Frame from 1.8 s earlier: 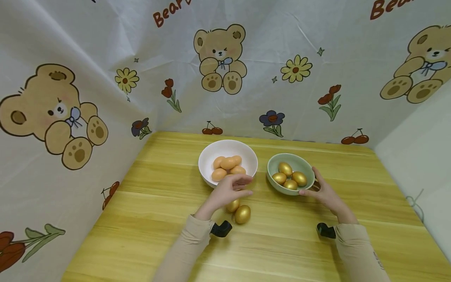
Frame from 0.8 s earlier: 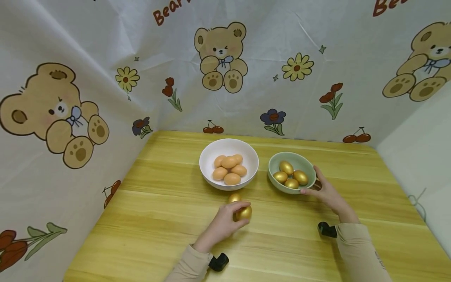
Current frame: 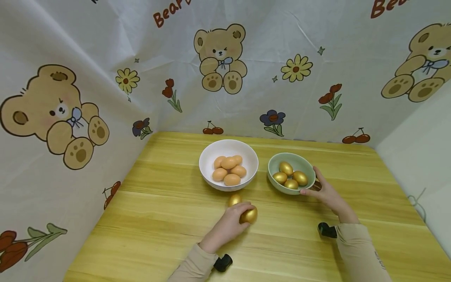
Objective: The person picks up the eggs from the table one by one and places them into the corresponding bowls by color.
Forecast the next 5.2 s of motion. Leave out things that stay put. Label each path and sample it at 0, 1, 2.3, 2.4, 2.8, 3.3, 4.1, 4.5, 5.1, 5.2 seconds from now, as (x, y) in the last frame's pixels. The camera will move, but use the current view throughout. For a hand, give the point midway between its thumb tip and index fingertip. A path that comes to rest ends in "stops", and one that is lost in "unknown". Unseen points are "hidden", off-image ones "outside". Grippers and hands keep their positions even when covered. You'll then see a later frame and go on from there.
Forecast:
golden egg: (249, 215) (257, 220) (261, 220) (262, 219) (266, 208) (275, 186) (288, 171) stops
left hand: (256, 217) (264, 221) (268, 221) (269, 220) (273, 209) (282, 188) (295, 172) stops

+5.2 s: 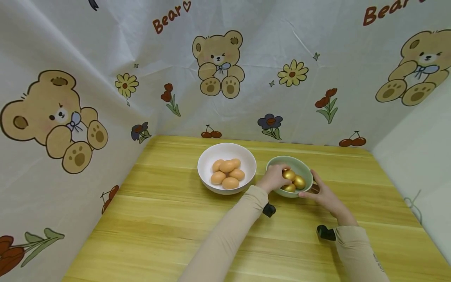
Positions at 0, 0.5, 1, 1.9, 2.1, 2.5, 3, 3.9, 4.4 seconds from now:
golden egg: (241, 210) (241, 210) (241, 210) (241, 210) (241, 210) (240, 209) (241, 209) (251, 202) (265, 187)
left hand: (295, 175) (293, 175) (288, 175) (260, 197) (255, 202) (249, 209) (249, 210) (260, 201) (275, 188)

